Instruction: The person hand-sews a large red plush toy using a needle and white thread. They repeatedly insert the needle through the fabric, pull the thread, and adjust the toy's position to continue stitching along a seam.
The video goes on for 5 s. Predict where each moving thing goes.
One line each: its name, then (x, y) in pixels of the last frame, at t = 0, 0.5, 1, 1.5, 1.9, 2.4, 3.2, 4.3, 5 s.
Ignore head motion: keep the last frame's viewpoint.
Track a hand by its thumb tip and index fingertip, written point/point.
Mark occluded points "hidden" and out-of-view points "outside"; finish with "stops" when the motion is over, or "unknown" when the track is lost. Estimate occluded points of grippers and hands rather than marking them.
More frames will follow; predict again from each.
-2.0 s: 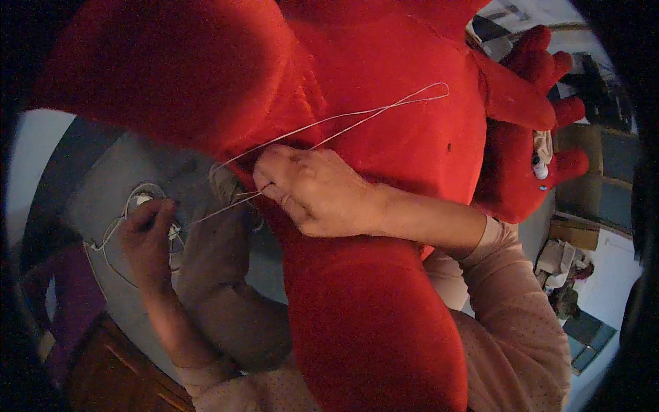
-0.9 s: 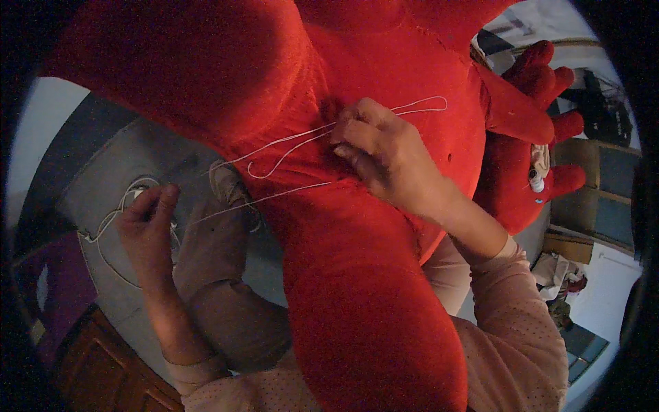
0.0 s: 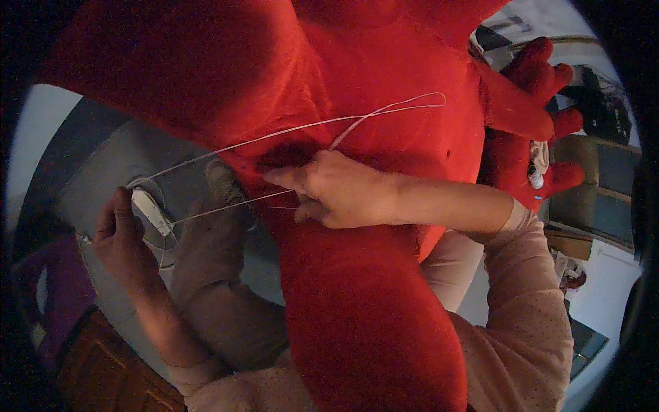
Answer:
large red hand-shaped plush toy: (376, 132) (376, 132) (376, 132) (376, 132) (376, 132) (376, 132) (366, 140) (369, 120) (365, 108)
white sewing thread: (319, 124) (324, 121) (325, 120) (335, 182) (342, 193) (367, 193) (338, 201) (468, 194) (489, 259)
metal sewing needle: (282, 208) (269, 168) (312, 181) (490, 136) (556, 184) (495, 180) hidden hidden hidden
left hand: (122, 193)/(127, 192) (170, 206)/(171, 206) (202, 209)/(200, 209) (179, 217)/(178, 219) (148, 207)/(152, 211) (150, 212)/(146, 203) (316, 201)/(312, 194) (311, 197)/(306, 198) (281, 169)/(282, 161)
right hand: (298, 210)/(269, 181) (286, 184)/(288, 183) (319, 176)/(321, 173) (523, 127)/(518, 126) (564, 171)/(563, 173) (522, 152)/(513, 151) (353, 212)/(360, 207) (602, 227)/(599, 236) (559, 298)/(554, 301)

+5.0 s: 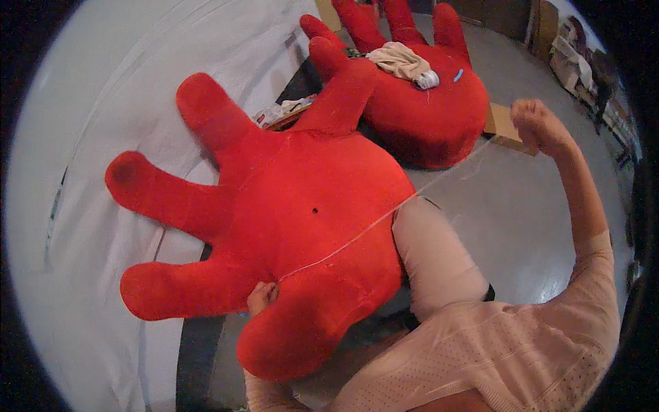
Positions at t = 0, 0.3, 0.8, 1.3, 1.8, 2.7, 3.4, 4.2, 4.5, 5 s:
white sewing thread: (381, 218) (373, 251) (357, 286) (348, 286) (334, 276) (317, 263) stops
blue folding razor: (458, 75) (458, 75) (458, 75) (458, 75) (458, 75) (460, 77) (473, 88) (379, 177) (376, 223) (289, 272)
left hand: (278, 288)/(276, 285) (263, 273)/(258, 261) (339, 225)/(327, 201) (336, 230)/(324, 208) (341, 216)/(323, 200) (339, 234)/(321, 217) (351, 223)/(333, 207) (379, 194)/(379, 195) (359, 266)/(354, 265) (285, 298)/(276, 296)
right hand: (513, 112)/(519, 120) (499, 189)/(504, 187) (412, 244)/(414, 236) (409, 250)/(409, 244) (394, 261)/(388, 252) (446, 83)/(455, 81) (481, 97)/(476, 101) (404, 200)/(392, 199) (405, 224)/(403, 229) (312, 265)/(302, 256)

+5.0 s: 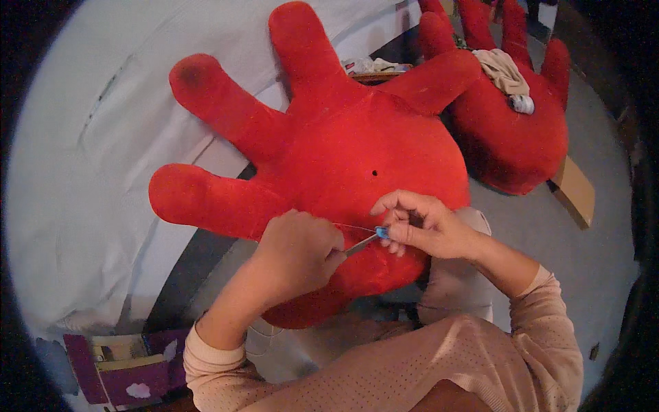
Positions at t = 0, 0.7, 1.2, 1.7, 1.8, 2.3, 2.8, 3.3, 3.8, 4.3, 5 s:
white sewing thread: (352, 227) (360, 227) (351, 217) (351, 217) (351, 217) (342, 215) (332, 206) (335, 209) (332, 209) (352, 211) (337, 202)
blue folding razor: (377, 235) (344, 180) (336, 176) (323, 197) (326, 186) (320, 187) (309, 205) (310, 206) (308, 209) (334, 185) (298, 152)
left hand: (341, 257)/(331, 251) (313, 226)/(316, 222) (310, 198)/(313, 194) (320, 207)/(319, 204) (318, 204)/(317, 198) (308, 213)/(311, 216) (299, 201)/(303, 204) (302, 201)/(305, 202) (299, 201)/(303, 202) (314, 192)/(313, 186) (326, 187)/(324, 189)
right hand: (390, 234)/(380, 220) (352, 176)/(356, 183) (349, 173)/(354, 178) (342, 201)/(346, 198) (342, 193)/(347, 192) (335, 193)/(343, 198) (322, 207)/(332, 211) (323, 208)/(334, 211) (324, 215)/(334, 217) (351, 191)/(356, 187) (308, 151)/(309, 159)

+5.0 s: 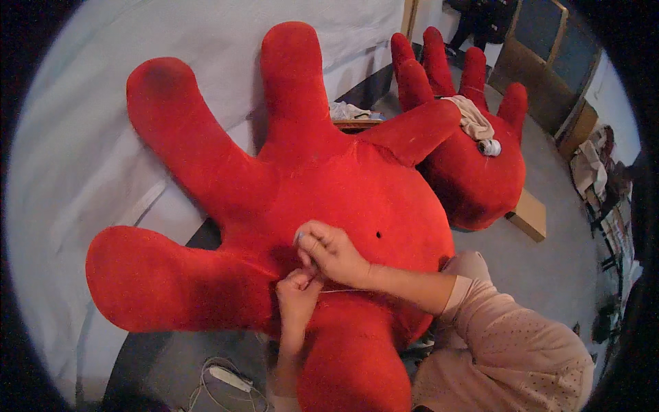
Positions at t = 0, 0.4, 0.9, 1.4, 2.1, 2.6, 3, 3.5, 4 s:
large red hand-shaped plush toy: (335, 227) (335, 227) (335, 227) (335, 227) (335, 227) (335, 227) (335, 227) (379, 241) (426, 258)
white sewing thread: (342, 291) (350, 288) (368, 296) (374, 287) (491, 289) (439, 289) (487, 313) (444, 313) (439, 314)
blue folding razor: (301, 240) (357, 249) (394, 251) (363, 231) (436, 222) (482, 214) (468, 308) (523, 279) (490, 287)
left hand: (318, 272)/(314, 274) (298, 268)/(303, 265) (312, 277)/(299, 260) (295, 281)/(292, 261) (399, 339)/(399, 316) (362, 336)/(346, 332) outside (380, 391)/outside (399, 352)/(391, 347)
right hand: (303, 234)/(302, 243) (311, 255)/(311, 250) (361, 238)/(362, 225) (364, 227)/(361, 218) (484, 162)/(498, 158) (472, 215)/(469, 214) (457, 315)/(452, 299) (517, 260)/(511, 268) (489, 290)/(487, 281)

